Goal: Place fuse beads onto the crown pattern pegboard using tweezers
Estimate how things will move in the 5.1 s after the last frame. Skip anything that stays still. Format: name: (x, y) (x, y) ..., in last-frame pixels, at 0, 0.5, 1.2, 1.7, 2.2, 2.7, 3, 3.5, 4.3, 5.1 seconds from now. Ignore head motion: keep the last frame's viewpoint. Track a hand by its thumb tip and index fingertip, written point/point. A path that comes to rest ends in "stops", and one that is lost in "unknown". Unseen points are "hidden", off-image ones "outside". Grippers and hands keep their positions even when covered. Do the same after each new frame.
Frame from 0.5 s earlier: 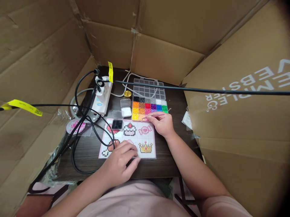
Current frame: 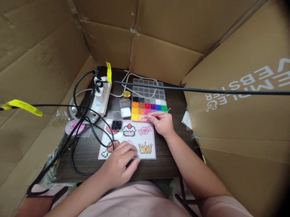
pink tweezers: (151, 116) (155, 108) (156, 109) (157, 108) (158, 108) (164, 112) (162, 112) (157, 113) (160, 150) (157, 148)
right hand: (147, 116)/(147, 118) (149, 107)/(148, 108) (151, 108)/(150, 109) (150, 108)/(150, 109) (151, 108)/(151, 109) (157, 111)/(155, 111) (155, 111)/(153, 112) (150, 113)/(149, 113) (154, 150)/(153, 153) (152, 151)/(152, 152)

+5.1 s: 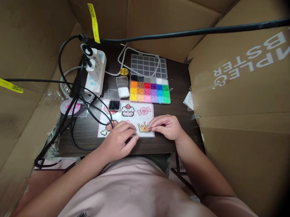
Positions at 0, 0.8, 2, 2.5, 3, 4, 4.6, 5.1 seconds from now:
pink tweezers: (156, 126) (156, 125) hidden (159, 93) (167, 93) (157, 123) stops

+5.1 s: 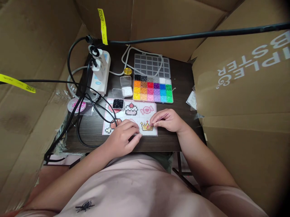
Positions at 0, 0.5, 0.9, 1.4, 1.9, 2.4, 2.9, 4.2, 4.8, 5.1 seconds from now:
pink tweezers: (159, 121) (159, 120) (158, 111) (158, 98) (158, 87) (172, 94) (161, 126) (166, 88) (171, 86) (188, 82)
right hand: (152, 125)/(152, 125) (153, 125)/(153, 124) (161, 110)/(160, 111) unknown

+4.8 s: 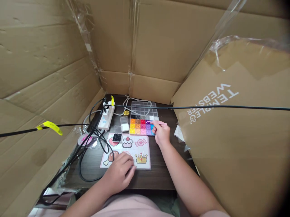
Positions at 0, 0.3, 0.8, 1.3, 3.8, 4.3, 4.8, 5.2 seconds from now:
pink tweezers: (156, 123) (168, 120) (173, 118) (173, 119) hidden hidden hidden (163, 124)
left hand: (134, 166)/(134, 169) (134, 166)/(135, 168) (130, 164)/(131, 164) (114, 167)/(116, 166) (112, 174)/(108, 184) (114, 172)/(106, 188) (130, 185)/(119, 207) (148, 162)/(142, 176)
right hand: (153, 119)/(152, 122) (166, 115)/(164, 118) (172, 114)/(169, 116) (173, 114)/(171, 118) unknown

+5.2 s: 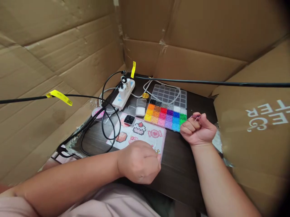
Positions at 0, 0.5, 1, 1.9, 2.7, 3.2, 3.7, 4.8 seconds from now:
clear square pegboard: (148, 139) (148, 139) (153, 144) (168, 147) (165, 146) stops
left hand: (162, 161)/(149, 174) (155, 177)/(151, 161) (144, 174)/(155, 155) (159, 181)/(169, 160) (140, 210)/(131, 199) outside/(136, 214) (141, 209)/(130, 199) outside/(113, 198)
right hand: (203, 113)/(198, 115) (210, 113)/(204, 113) (203, 109)/(200, 111) (198, 108)/(195, 112) (196, 110)/(197, 114) (198, 108)/(200, 113) (198, 110)/(201, 114) (198, 113)/(201, 115)

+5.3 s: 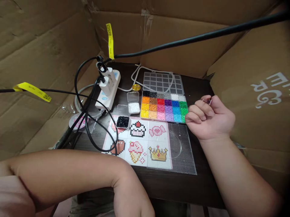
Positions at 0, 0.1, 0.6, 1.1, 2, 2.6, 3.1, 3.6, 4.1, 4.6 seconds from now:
pink tweezers: (208, 101) (207, 102) (206, 101) (205, 101) (183, 140) (179, 140) (179, 142) (177, 142) (177, 138) (177, 141)
left hand: (107, 169)/(108, 170) (108, 199)/(113, 200) outside outside outside outside outside outside outside/(140, 216) outside
right hand: (212, 95)/(211, 100) (211, 96)/(211, 100) (209, 97)/(210, 100) (206, 96)/(209, 101) (182, 136)/(181, 147) (176, 138)/(175, 148) (175, 138)/(176, 148) (174, 138)/(174, 147) (173, 135)/(174, 144) (174, 140)/(174, 149)

